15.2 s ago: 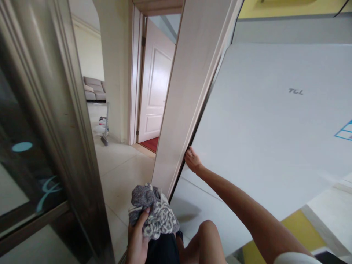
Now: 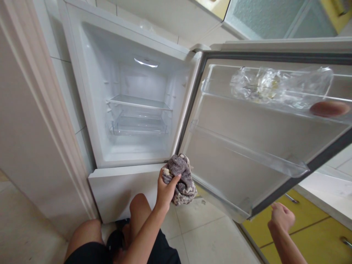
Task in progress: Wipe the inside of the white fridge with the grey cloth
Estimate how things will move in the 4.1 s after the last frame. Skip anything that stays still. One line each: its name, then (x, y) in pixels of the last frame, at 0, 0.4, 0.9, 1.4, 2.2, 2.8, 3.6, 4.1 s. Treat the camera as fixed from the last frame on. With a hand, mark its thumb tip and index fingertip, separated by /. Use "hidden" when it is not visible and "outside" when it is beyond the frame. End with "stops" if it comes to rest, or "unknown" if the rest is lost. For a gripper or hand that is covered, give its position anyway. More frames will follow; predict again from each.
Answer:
grey patterned cloth: (180, 179) (171, 177) (161, 179) (175, 182) (182, 203) (166, 189) (213, 185) hidden
white upper fridge door: (253, 128) (253, 128) (253, 128) (253, 128) (253, 128) (253, 128) (253, 128) (254, 139)
left hand: (179, 174)/(172, 169) (171, 174)/(160, 174) (162, 185)/(154, 179) (162, 212)/(162, 177) (181, 208)/(166, 180) (164, 193)/(150, 187) (205, 219)/(183, 189) (207, 206)/(207, 185)
right hand: (275, 204)/(277, 204) (254, 213)/(253, 211) (171, 202)/(171, 177) (170, 196)/(182, 172) (189, 195)/(182, 188) (187, 198)/(192, 187) (205, 193)/(217, 185) unknown

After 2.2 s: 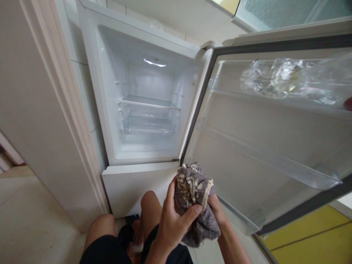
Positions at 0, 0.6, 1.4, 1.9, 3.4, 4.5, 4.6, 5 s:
grey patterned cloth: (195, 199) (178, 186) (226, 183) hidden (195, 131) (242, 161) (258, 167) (303, 192)
left hand: (195, 204)/(178, 177) (177, 189)/(162, 183) (219, 216)/(198, 185) (219, 204)/(217, 183) (218, 192)/(217, 193) (216, 191)/(216, 191) stops
right hand: (203, 191)/(194, 185) (200, 195)/(204, 184) (219, 190)/(231, 182) unknown

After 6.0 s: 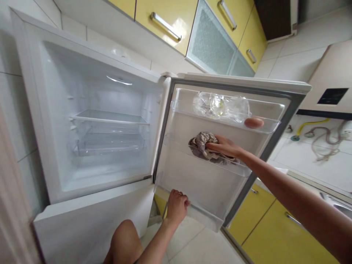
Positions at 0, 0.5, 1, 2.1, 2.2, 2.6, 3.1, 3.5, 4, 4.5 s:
grey patterned cloth: (208, 147) (180, 139) (221, 152) (175, 125) (177, 132) (176, 139) (176, 138) (176, 138) (185, 141) (152, 135)
right hand: (208, 145)/(207, 143) (176, 136)/(174, 135) (215, 149)/(213, 145) (178, 126)/(176, 121) (178, 131)/(174, 126) (178, 138)/(170, 135) unknown

